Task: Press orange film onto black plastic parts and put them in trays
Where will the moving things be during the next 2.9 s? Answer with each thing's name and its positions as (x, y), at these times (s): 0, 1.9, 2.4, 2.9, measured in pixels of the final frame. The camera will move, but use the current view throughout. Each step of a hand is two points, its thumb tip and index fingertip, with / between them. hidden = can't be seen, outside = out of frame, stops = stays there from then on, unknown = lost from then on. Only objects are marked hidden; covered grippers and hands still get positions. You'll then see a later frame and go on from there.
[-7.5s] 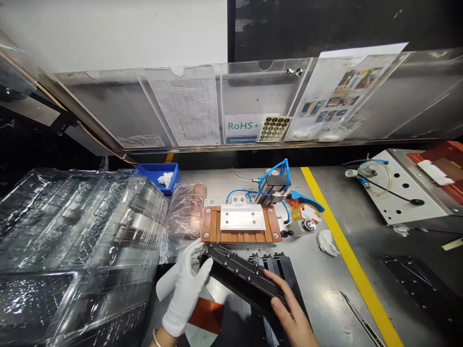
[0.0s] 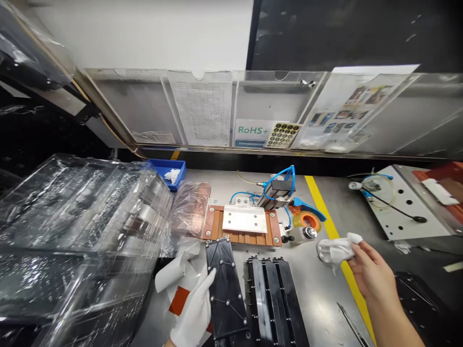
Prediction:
orange film sheet: (182, 303) hidden (187, 322) (201, 310)
white wiping cloth: (341, 250) hidden hidden (327, 244)
curled white backing paper: (174, 274) (174, 274) (174, 274) (177, 290)

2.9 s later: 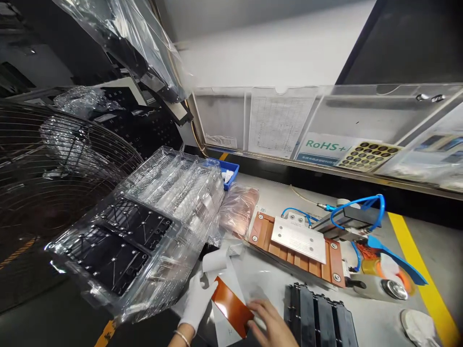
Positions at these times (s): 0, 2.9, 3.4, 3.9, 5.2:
orange film sheet: (232, 306) hidden hidden hidden (303, 260)

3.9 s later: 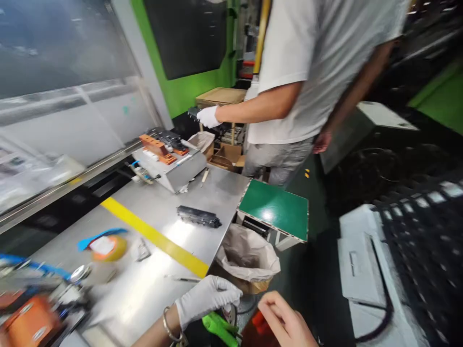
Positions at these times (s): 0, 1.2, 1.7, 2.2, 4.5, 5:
orange film sheet: (260, 326) outside outside outside outside outside
left hand: (239, 291)/(238, 302) outside outside outside outside outside
right hand: (246, 306)/(249, 317) outside outside outside unknown

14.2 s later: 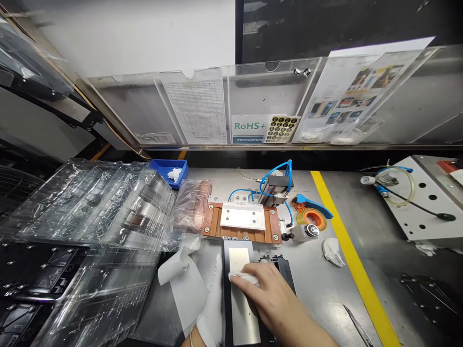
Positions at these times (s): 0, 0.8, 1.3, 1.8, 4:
black plastic panel: hidden (241, 297) (238, 297) (228, 283) (109, 203)
white wiping cloth: (245, 278) (242, 317) (276, 299) (307, 283) hidden
right hand: (258, 284)/(233, 278) (247, 326)/(231, 317) unknown

